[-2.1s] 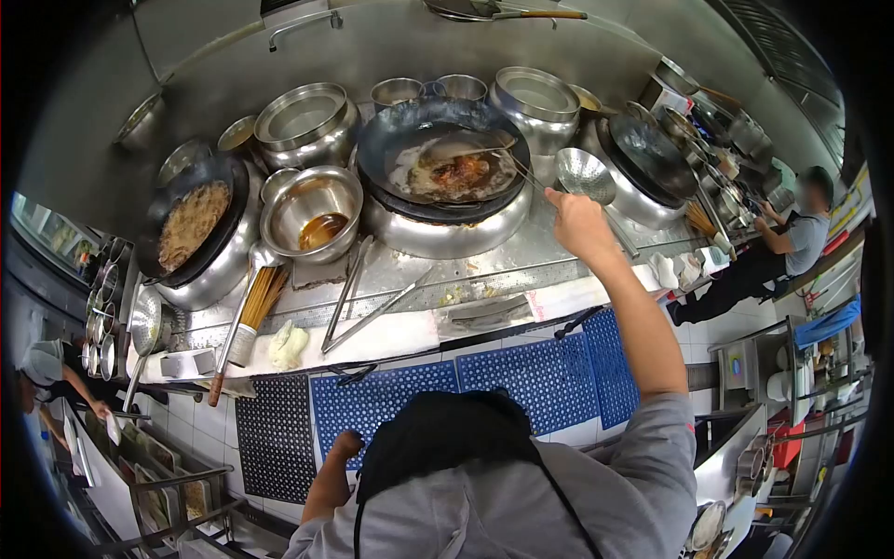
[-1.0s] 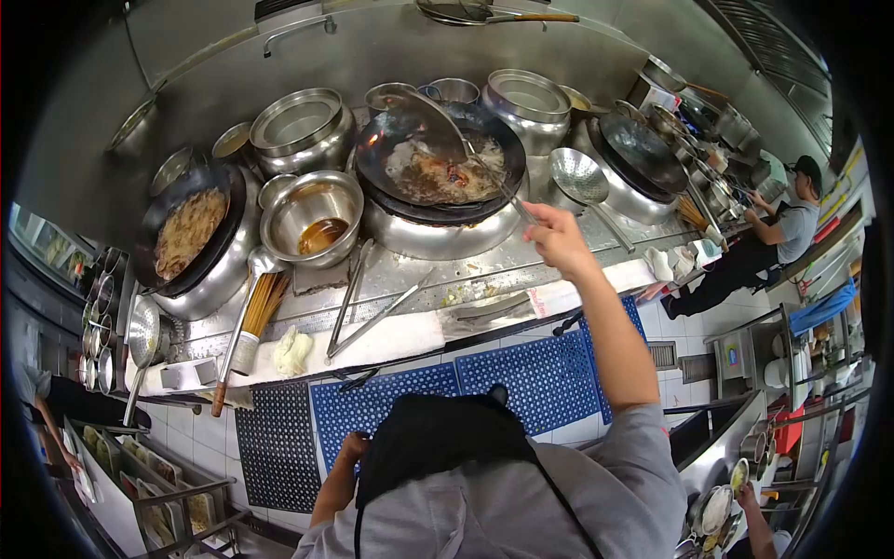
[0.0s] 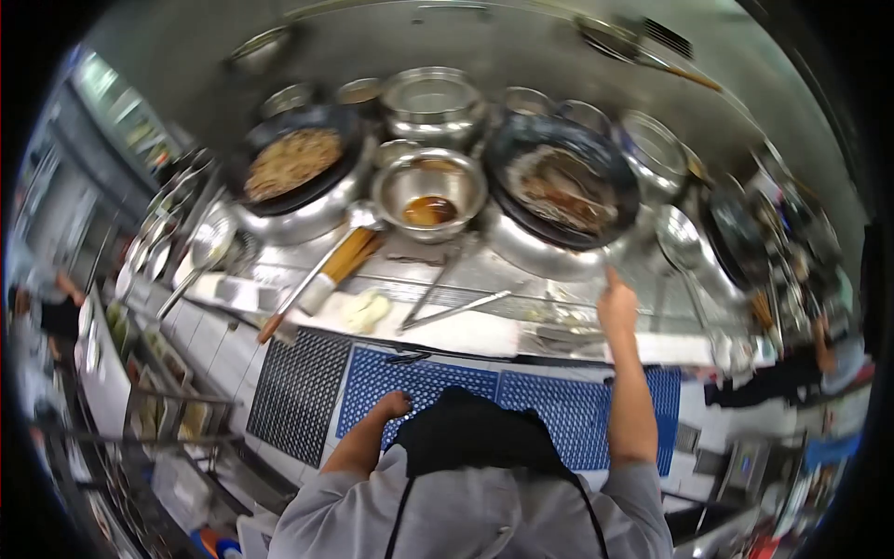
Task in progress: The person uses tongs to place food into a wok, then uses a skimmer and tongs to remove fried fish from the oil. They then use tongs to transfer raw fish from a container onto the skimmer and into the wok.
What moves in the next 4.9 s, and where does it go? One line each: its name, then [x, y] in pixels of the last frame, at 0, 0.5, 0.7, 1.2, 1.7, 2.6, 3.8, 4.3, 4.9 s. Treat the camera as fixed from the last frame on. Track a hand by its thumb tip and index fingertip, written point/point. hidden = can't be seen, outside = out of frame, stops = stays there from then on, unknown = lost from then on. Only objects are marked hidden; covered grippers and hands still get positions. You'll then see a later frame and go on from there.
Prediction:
wire mesh skimmer: [576, 182] [574, 202] stops
small steel bowl: hidden hidden hidden hidden hidden outside outside [600, 400] [362, 273]
battered food piece: hidden hidden hidden hidden hidden outside outside [595, 409] [365, 274]
battered food piece: hidden hidden hidden hidden hidden hidden hidden [615, 410] [382, 252]
left hand: [408, 407]/[407, 404] [401, 416]/[399, 417] [403, 403]/[401, 402] [348, 334]/[338, 322] [340, 347]/[338, 334] [485, 393]/[486, 389] [583, 487]/[593, 487] [563, 381]/[555, 377] [322, 304]/[325, 285]
right hand: [610, 291]/[608, 271] [620, 310]/[630, 289] [624, 307]/[637, 285] [684, 321]/[690, 309] [652, 379]/[669, 364] [655, 505]/[665, 500] outside [656, 385]/[645, 385] [410, 315]/[418, 303]

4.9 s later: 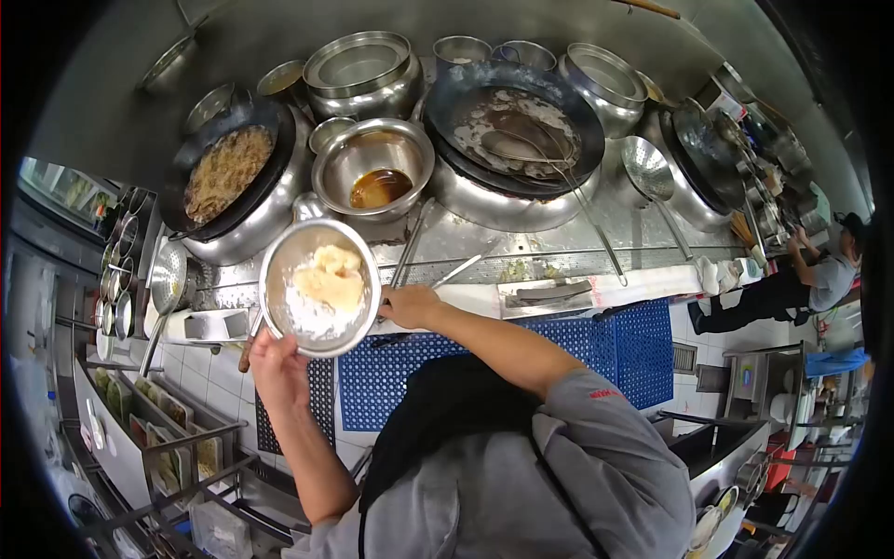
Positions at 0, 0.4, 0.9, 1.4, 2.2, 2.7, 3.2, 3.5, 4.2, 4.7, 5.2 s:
small steel bowl: [320, 288] [316, 278] [328, 231] [358, 195] [396, 177] [407, 159] [454, 202] [418, 192] [409, 168] [433, 153] [444, 158]
long steel tongs: [422, 266] [437, 265] [494, 277] [547, 284] [489, 174] [515, 165] [546, 110] [542, 73] [516, 155] [519, 131] [540, 111]
battered food piece: [324, 285] [321, 279] [328, 233] [354, 198] [389, 179] [367, 172] [503, 92] [474, 94] stops
battered food piece: [335, 260] [334, 258] [338, 212] [366, 179] [401, 160] [414, 149] [469, 193] [428, 181] [386, 148] [412, 104] [458, 76]
left hand: [287, 335]/[285, 312] [287, 316]/[289, 302] [309, 269]/[309, 269] [341, 230]/[336, 239] [378, 209]/[372, 220] [391, 188]/[386, 198] [429, 230]/[423, 235] [399, 223]/[394, 233] [401, 202]/[393, 215] [423, 179]/[413, 188] [432, 184]/[425, 189]
right hand: [383, 308]/[388, 292] [404, 300]/[422, 287] [490, 313]/[491, 305] [534, 319]/[540, 297] [553, 206]/[555, 160] [587, 180]/[580, 146] [573, 125]/[585, 120] [575, 106]/[589, 91] [578, 187]/[574, 152] [571, 159]/[576, 133] [583, 144]/[592, 127]

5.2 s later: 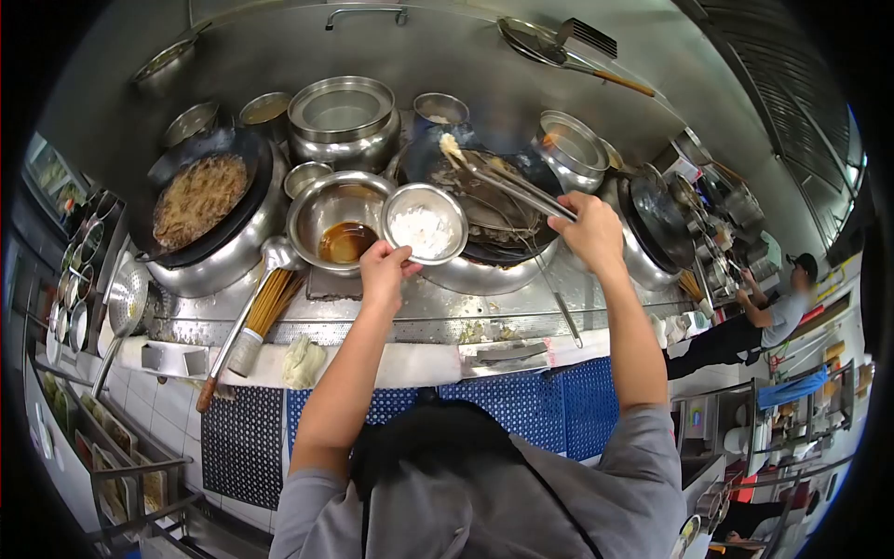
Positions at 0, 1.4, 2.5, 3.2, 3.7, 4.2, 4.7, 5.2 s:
small steel bowl: [423, 224] [409, 219] [395, 223] [402, 255] [364, 219] [384, 287] [287, 291] [389, 273]
long steel tongs: [514, 183] [491, 223] [476, 232] [484, 176] [438, 230] [476, 196] [448, 330] [431, 347]
battered food piece: [451, 148] [454, 173] [454, 173] hidden hidden hidden hidden hidden
left hand: [409, 248]/[402, 253] [391, 243]/[382, 254] [376, 255]/[371, 265] [382, 279]/[377, 289] [347, 252]/[343, 264] [354, 309]/[347, 321] [248, 324]/[250, 321] [346, 291]/[340, 299]
right hand: [556, 222]/[565, 206] [550, 253]/[550, 226] [530, 256]/[529, 226] [506, 194]/[522, 185] [498, 252]/[494, 227] [497, 201]/[514, 190] [473, 365]/[487, 359] [443, 375]/[466, 351]

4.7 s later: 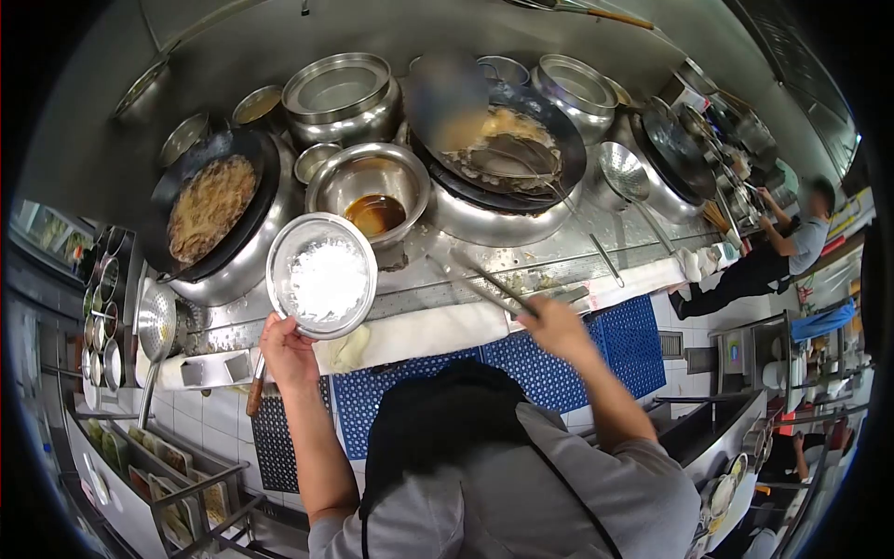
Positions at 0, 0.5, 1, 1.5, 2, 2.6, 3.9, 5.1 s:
small steel bowl: [321, 275] [424, 237] [386, 320] [477, 490] outside hidden hidden hidden
long steel tongs: [489, 286] [472, 307] [477, 298] stops
left hand: [287, 317]/[288, 314] [383, 263]/[378, 272] [330, 311]/[332, 310] [417, 428]/[432, 427] [458, 441]/[459, 442] [478, 435]/[477, 433] [220, 383]/[223, 378] [179, 384]/[183, 377]
right hand: [521, 318]/[534, 310] [491, 332]/[510, 304] [439, 386]/[443, 371] [481, 526]/[482, 528] outside outside [349, 381]/[345, 379] [299, 401]/[320, 398]

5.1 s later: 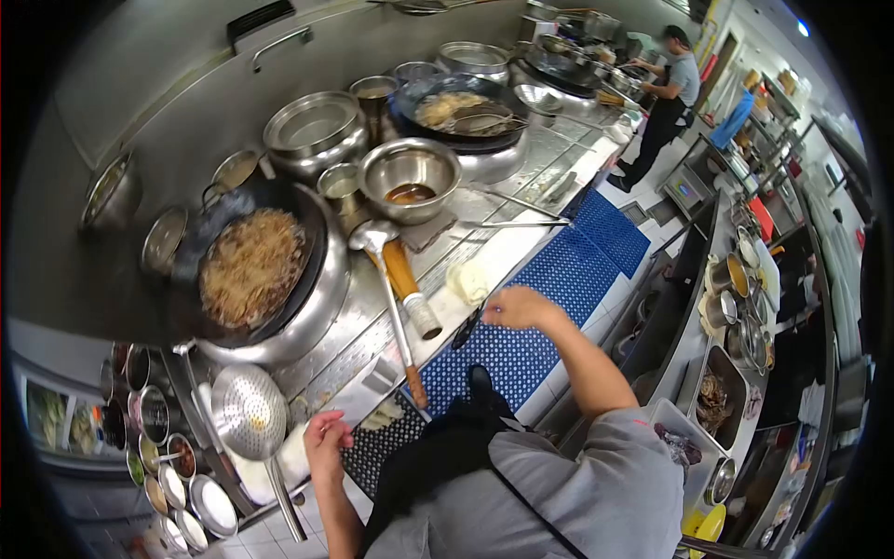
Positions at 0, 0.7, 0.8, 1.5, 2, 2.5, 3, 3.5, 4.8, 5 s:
wire mesh skimmer: [486, 122] [480, 120] [481, 121] [478, 121] [470, 120] [459, 123] stops
metal wok spatula with wooden handle: [193, 391] [193, 391] [193, 391] [193, 391] [193, 391] [193, 391] [193, 391] [196, 400] [292, 281] [266, 292]
left hand: [340, 425]/[339, 414] [361, 368]/[359, 362] [367, 349]/[366, 342] [350, 386]/[349, 380] [364, 389]/[363, 381] [337, 432]/[331, 407] [278, 527]/[272, 517] [281, 545]/[276, 537] [296, 510]/[281, 496] [301, 511]/[296, 500]
right hand: [485, 320]/[492, 314] [576, 152]/[566, 136] [576, 149]/[565, 136] [537, 164]/[537, 163] [521, 168]/[531, 162] [438, 301]/[434, 310] [227, 473]/[224, 468] [218, 469]/[217, 464] [346, 337]/[330, 302] [319, 353]/[303, 318]

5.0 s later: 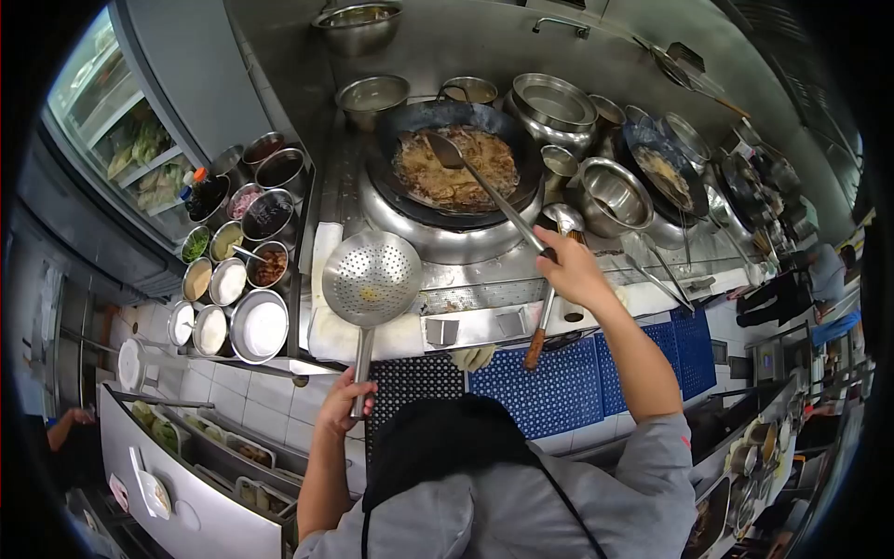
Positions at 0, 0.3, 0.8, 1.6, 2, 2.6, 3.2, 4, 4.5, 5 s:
perforated steel skimmer: [372, 278] [362, 262] [342, 202] [348, 187] [344, 198] [348, 207] [349, 203] [348, 199] [337, 223] [344, 213]
metal wok spatula with wooden handle: [492, 193] [468, 192] [440, 196] [430, 210] [442, 189] [476, 185] [446, 201] [424, 209] [470, 234] [496, 178]
whole fried fish: hidden hidden [383, 176] [372, 177] [320, 194] [323, 212] [323, 209] [319, 209] [305, 222] [308, 215]
whole fried fish: hidden hidden hidden hidden hidden [404, 171] [396, 179] [375, 176] [356, 192] [337, 209]
left hand: [368, 384]/[368, 372] [361, 377]/[357, 367] [351, 313]/[345, 300] [362, 290]/[355, 278] [351, 298]/[347, 289] [344, 314]/[339, 304] [343, 308]/[337, 297] [348, 302]/[342, 291] [340, 315]/[335, 307] [340, 319]/[335, 310]
right hand: [543, 261]/[542, 229] [494, 244]/[497, 225] [460, 259]/[469, 236] [451, 282]/[459, 254] [470, 270]/[478, 239] [480, 228]/[490, 211] [446, 247]/[459, 231] [437, 277]/[442, 245] [465, 278]/[472, 245] [491, 218]/[502, 207]

